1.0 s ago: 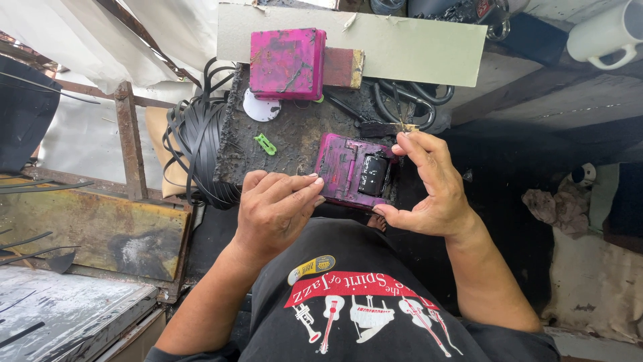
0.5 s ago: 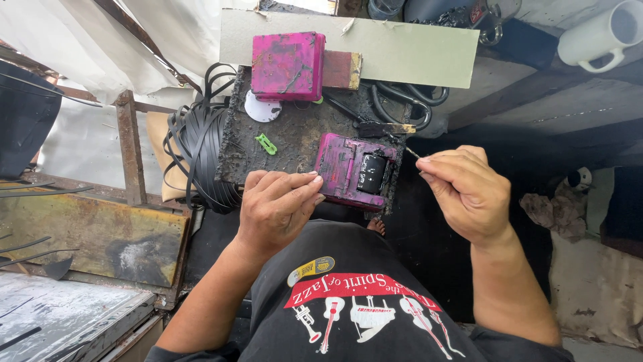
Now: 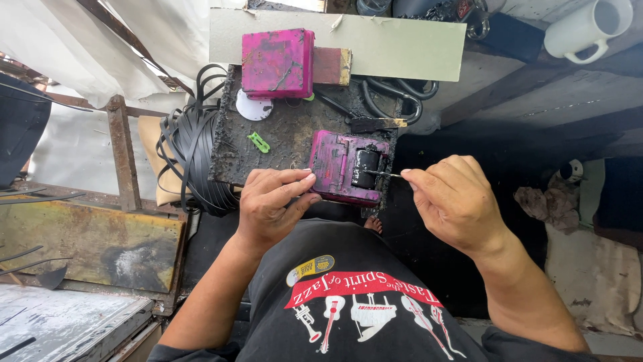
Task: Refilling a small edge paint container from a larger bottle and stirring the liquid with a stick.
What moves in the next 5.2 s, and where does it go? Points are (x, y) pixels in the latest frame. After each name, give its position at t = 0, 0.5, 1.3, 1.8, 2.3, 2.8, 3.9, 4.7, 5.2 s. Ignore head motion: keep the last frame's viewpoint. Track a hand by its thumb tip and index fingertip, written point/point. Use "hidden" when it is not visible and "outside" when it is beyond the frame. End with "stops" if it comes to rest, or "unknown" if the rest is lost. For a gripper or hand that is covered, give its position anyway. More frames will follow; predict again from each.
thin paint-coated stirring stick: (385, 174) (388, 170) (414, 116) (391, 115) (387, 115) (409, 132) (383, 175) (382, 174) (406, 149)
left hand: (316, 193)/(315, 177) (316, 193)/(315, 176) (317, 186)/(314, 157) stops
right hand: (415, 175)/(407, 178) (422, 174)/(410, 174) (399, 169)/(402, 142) (372, 195)/(387, 139) (371, 194)/(386, 138) (397, 169)/(400, 141) (413, 180)/(404, 185) (411, 178)/(402, 182) (438, 152)/(427, 153)

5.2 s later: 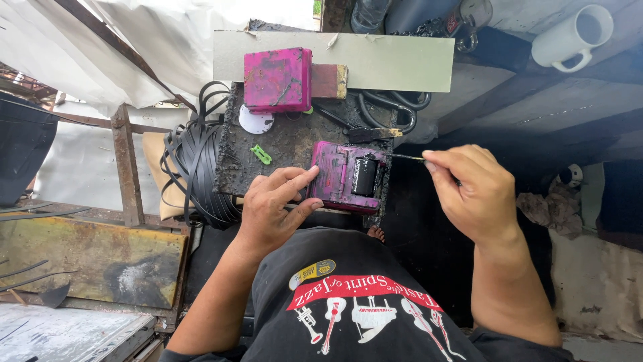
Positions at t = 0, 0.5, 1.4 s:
thin paint-coated stirring stick: (404, 157) (365, 127) hidden
left hand: (319, 201)/(316, 168) (318, 200)/(312, 171) (276, 198)/(275, 180)
right hand: (434, 159)/(424, 161) (387, 128)/(376, 117) (453, 239)/(454, 247)

